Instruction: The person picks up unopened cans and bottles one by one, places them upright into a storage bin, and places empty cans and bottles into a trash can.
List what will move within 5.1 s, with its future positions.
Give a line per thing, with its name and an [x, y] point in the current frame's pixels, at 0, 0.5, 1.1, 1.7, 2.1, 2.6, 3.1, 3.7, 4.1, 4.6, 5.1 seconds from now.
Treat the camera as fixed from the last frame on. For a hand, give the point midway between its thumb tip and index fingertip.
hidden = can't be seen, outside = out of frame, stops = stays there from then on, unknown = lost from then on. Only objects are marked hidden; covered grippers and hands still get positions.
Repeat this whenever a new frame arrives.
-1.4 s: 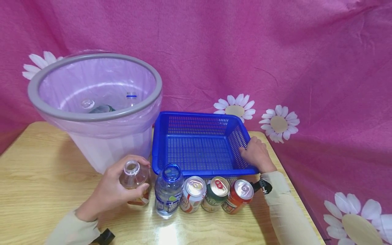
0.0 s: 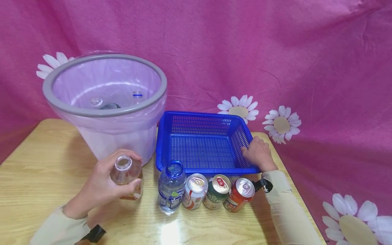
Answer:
clear plastic bottle with red-orange label: [127, 176] [124, 176] [122, 169] [122, 160] [123, 158] [124, 154] [125, 151] [124, 148] [122, 145] [120, 141] [119, 138]
left hand: [145, 169] [144, 170] [142, 165] [142, 160] [146, 157] [146, 154] [147, 151] [148, 148] [146, 145] [145, 141] [143, 138]

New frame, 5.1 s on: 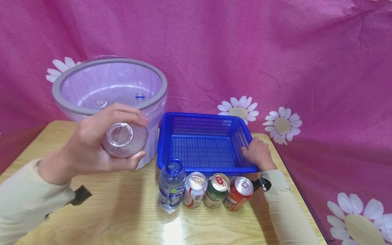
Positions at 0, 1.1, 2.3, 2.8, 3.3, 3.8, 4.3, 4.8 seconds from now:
clear plastic bottle with red-orange label: [125, 137] [122, 128] [117, 123] [115, 123] [115, 124] [118, 125] [119, 125] [118, 121]
left hand: [147, 138] [145, 129] [141, 123] [140, 122] [141, 123] [143, 123] [142, 124] [140, 119]

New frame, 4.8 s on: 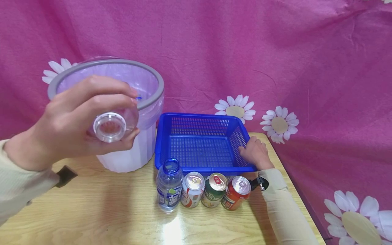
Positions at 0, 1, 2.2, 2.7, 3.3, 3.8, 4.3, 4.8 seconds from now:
clear plastic bottle with red-orange label: [115, 122] [113, 106] [98, 87] [102, 83] [107, 87] [111, 90] [114, 91] [117, 93]
left hand: [137, 120] [134, 104] [118, 86] [121, 83] [124, 91] [128, 99] [132, 102] [133, 103]

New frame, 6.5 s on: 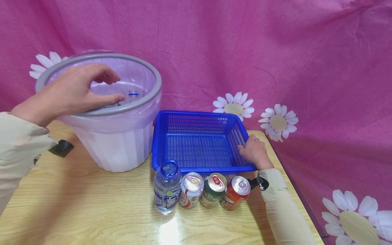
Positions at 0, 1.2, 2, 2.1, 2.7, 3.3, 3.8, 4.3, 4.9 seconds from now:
left hand: [127, 92] [124, 91] [130, 98] [131, 100] [140, 112] [149, 129] [156, 142] [162, 152] [170, 160]

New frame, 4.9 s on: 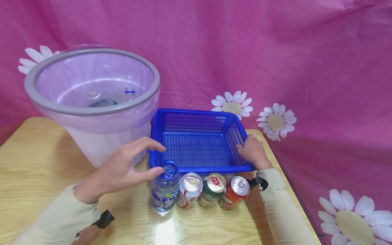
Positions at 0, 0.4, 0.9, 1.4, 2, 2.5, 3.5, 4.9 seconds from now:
blue-tinted plastic bottle with blue label: [166, 188] [166, 188] [166, 188] [165, 186] [164, 187] [164, 187] [164, 187] [159, 185]
left hand: [167, 160] [171, 166] [178, 170] [180, 174] [182, 176] [181, 178] [180, 177] [175, 176]

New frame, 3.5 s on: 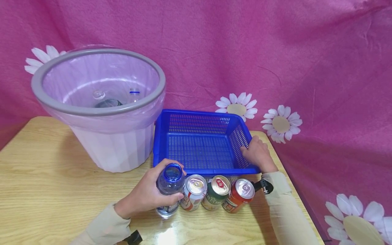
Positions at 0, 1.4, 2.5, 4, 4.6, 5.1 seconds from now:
blue-tinted plastic bottle with blue label: [170, 189] [164, 186] [159, 176] [165, 166] [170, 157] [171, 143]
left hand: [185, 179] [180, 177] [177, 170] [185, 166] [191, 159] [190, 144]

